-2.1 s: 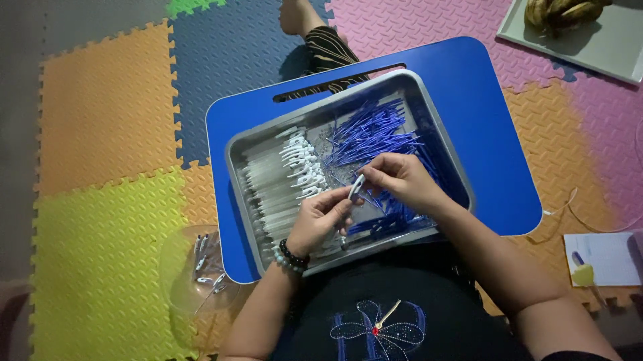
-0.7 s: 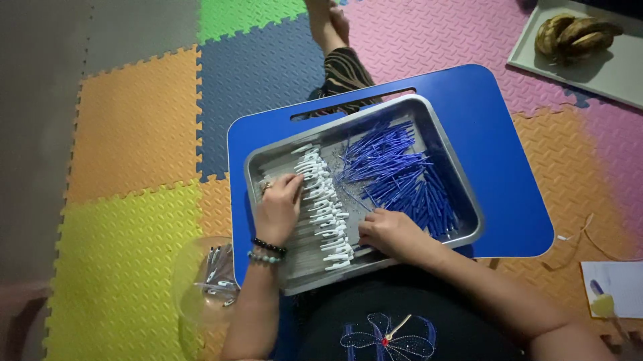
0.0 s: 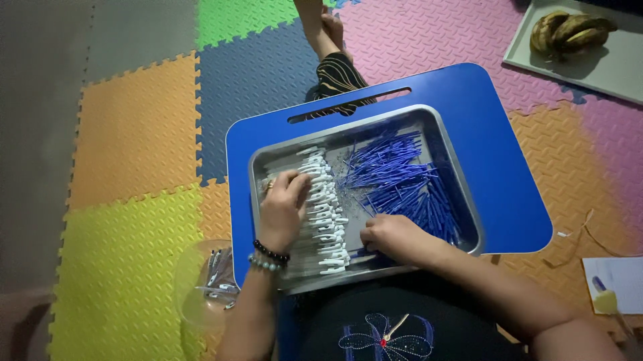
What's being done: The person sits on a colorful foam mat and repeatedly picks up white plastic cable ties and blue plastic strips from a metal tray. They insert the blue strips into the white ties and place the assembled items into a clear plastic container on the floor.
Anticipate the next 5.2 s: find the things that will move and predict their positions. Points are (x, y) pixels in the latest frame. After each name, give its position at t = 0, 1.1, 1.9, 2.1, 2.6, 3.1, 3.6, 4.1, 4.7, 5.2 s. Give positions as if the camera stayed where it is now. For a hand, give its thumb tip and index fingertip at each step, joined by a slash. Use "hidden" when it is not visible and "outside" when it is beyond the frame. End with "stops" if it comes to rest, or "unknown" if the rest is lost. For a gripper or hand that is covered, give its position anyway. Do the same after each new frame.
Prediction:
clear pen barrel with white clip: hidden (317, 184) (346, 197) (350, 196) (338, 190) (342, 192) (347, 194) (354, 199) (332, 185) (345, 190)
left hand: (305, 195)/(309, 178) (321, 183)/(311, 167) (353, 206)/(349, 185) (353, 209)/(350, 188) (345, 197)/(338, 179) (348, 198)/(342, 179) (352, 202)/(349, 183) (356, 207)/(357, 188) (335, 190)/(328, 171) (349, 203)/(341, 175)
right hand: (367, 249)/(373, 244) (360, 216)/(366, 217) (358, 172)/(354, 160) (353, 180)/(351, 169) (385, 174)/(387, 170) (393, 175)/(395, 171) (400, 160)/(394, 157) (383, 148)/(371, 154) (371, 235)/(377, 233) (377, 200)/(372, 177)

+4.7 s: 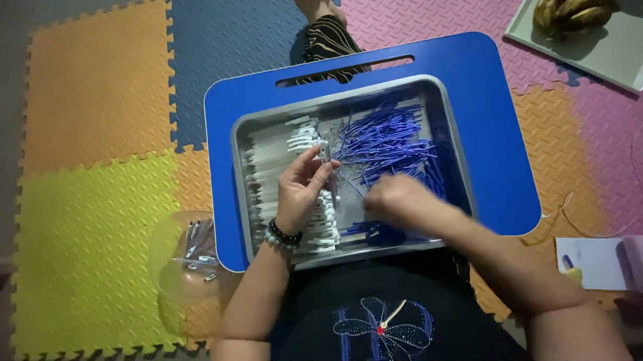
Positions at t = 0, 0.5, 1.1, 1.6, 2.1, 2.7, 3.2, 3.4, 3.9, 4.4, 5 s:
clear pen barrel with white clip: (327, 160) (340, 166) (359, 181) (362, 182) (363, 184) (361, 177) (362, 178) (362, 179) (365, 182) (364, 185) (173, 190)
thin blue plastic strip: hidden (369, 161) (376, 149) (378, 151) (376, 163) hidden hidden hidden hidden hidden hidden
left hand: (330, 166)/(323, 144) (344, 181)/(337, 149) (358, 196)/(363, 166) (361, 199)/(368, 173) (362, 200)/(367, 174) (360, 196)/(360, 167) (359, 195)/(356, 164) (360, 195)/(358, 167) (360, 199)/(360, 169) (362, 200)/(361, 171) (188, 205)/(173, 193)
right hand: (363, 213)/(370, 212) (374, 179)/(370, 153) (382, 146)/(384, 127) (385, 145)/(383, 131) (381, 149)/(384, 146) (372, 159)/(372, 160) (371, 158)/(374, 163) (371, 158)/(374, 164) (372, 161)/(377, 177) (369, 161)/(386, 183) (358, 204)/(361, 204)

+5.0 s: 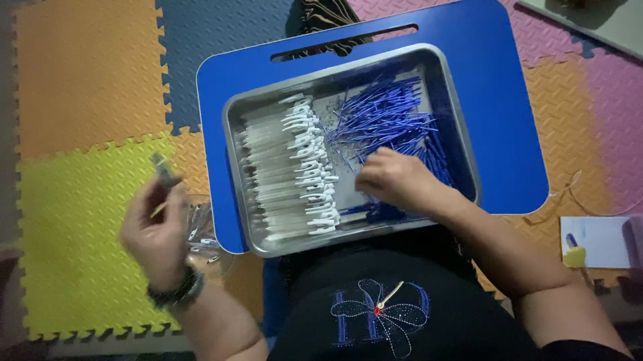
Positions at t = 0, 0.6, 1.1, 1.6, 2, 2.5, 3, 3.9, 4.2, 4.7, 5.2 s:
clear pen barrel with white clip: hidden hidden hidden (361, 164) (349, 158) (360, 164) (360, 163) (333, 151) (342, 153) (354, 164) (360, 171)
thin blue plastic strip: hidden hidden (360, 148) (376, 142) (366, 151) (370, 144) (372, 143) hidden hidden hidden hidden
left hand: (180, 188)/(163, 176) (273, 207)/(278, 192) (301, 202)/(309, 190) (363, 181)/(359, 156) (357, 173)/(348, 150) (366, 183)/(361, 161) (367, 182)/(363, 161) (336, 160)/(335, 142) (344, 164)/(342, 144) (356, 175)/(357, 153) (359, 181)/(362, 161)
right hand: (358, 185)/(361, 185) (362, 188)/(373, 190) (369, 170)/(370, 163) (387, 130)/(386, 122) (373, 147)/(372, 140) (376, 140)/(374, 132) (379, 138)/(378, 131) (371, 167)/(375, 142) (398, 140)/(399, 134) (428, 100)/(413, 112) (366, 146)/(368, 141)

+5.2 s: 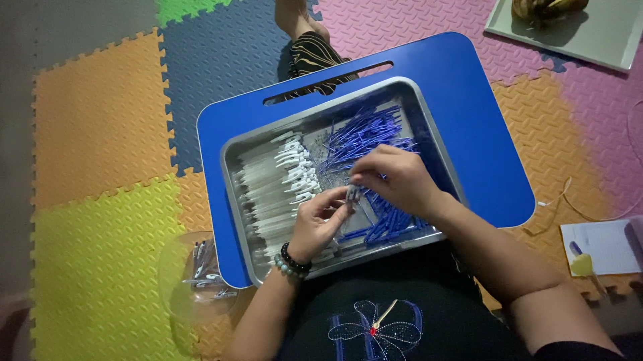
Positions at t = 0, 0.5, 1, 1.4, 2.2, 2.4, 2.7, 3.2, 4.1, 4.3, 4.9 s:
clear pen barrel with white clip: (351, 198) (336, 186) (330, 185) (329, 187) (337, 189) (340, 190) (335, 194) (345, 200) (353, 202) stops
blue plastic tube: hidden hidden hidden hidden hidden hidden hidden (347, 185) (357, 172) stops
left hand: (350, 207)/(352, 189) (338, 198)/(334, 176) (333, 195)/(326, 174) (334, 195)/(329, 176) (341, 198)/(338, 176) (343, 200)/(338, 174) (338, 202)/(332, 170) (349, 214)/(347, 183) (352, 219)/(355, 183) stops
right hand: (351, 175)/(353, 170) (421, 226)/(405, 202) (361, 200)/(347, 172) (396, 206)/(383, 195) (390, 206)/(382, 194) (392, 202)/(381, 189) (369, 180)/(359, 171) (352, 185)/(349, 180) (357, 181)/(354, 158) (356, 181)/(353, 158) (358, 170)/(354, 155)

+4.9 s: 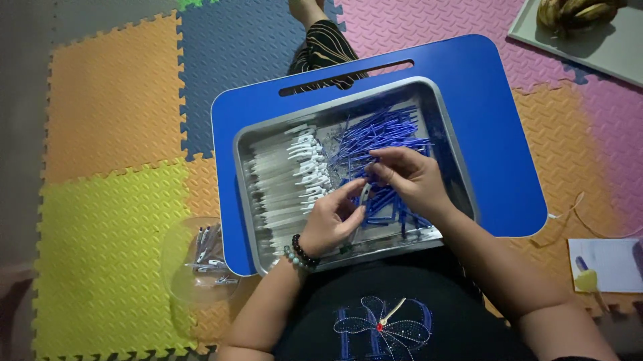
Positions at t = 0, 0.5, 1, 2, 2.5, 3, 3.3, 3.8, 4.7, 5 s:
blue plastic tube: (371, 170) (371, 167) (386, 150) (374, 161) (376, 167) (376, 171) (375, 168) (377, 173) hidden hidden
left hand: (363, 211)/(365, 181) (361, 207)/(363, 184) (366, 203)/(367, 178) (361, 202)/(364, 179) (363, 204)/(368, 182) (364, 204)/(367, 181) (365, 204)/(367, 181) (367, 206)/(370, 183) (360, 204)/(374, 192) (361, 206)/(376, 194)
right hand: (372, 166)/(370, 150) (377, 164)/(370, 146) (391, 150)/(387, 131) (379, 160)/(373, 143) (381, 157)/(377, 155) (383, 156)/(378, 156) (385, 153)/(378, 153) (379, 160)/(377, 157) (391, 144)/(389, 142) (392, 144)/(390, 145)

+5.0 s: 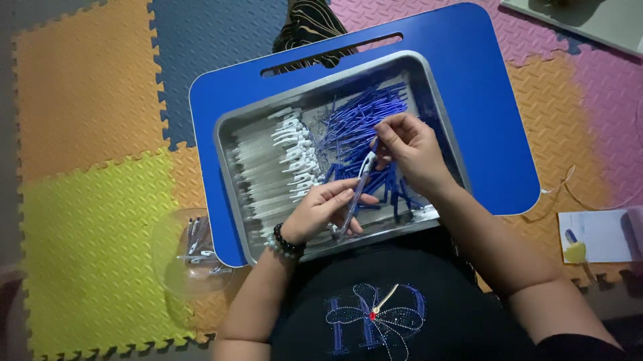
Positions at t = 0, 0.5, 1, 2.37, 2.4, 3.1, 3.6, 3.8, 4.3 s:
clear pen barrel with white clip: (359, 191) (361, 184) (362, 181) (358, 185) (359, 185) (358, 183) (247, 201) (141, 218) hidden
left hand: (351, 192)/(366, 179) (357, 198)/(365, 175) (355, 197)/(363, 175) (353, 198)/(363, 178) (354, 199)/(364, 178) (354, 197)/(363, 177) (260, 199)/(261, 171) (151, 233)/(148, 230) (205, 202)/(201, 191)
right hand: (381, 125)/(379, 127) (381, 126)/(378, 125) (380, 128)/(376, 128) (373, 146)/(370, 150) (372, 146)/(370, 151) (373, 146)/(374, 153) (385, 129)/(384, 123) (381, 137)/(380, 133) (341, 151)/(345, 154)

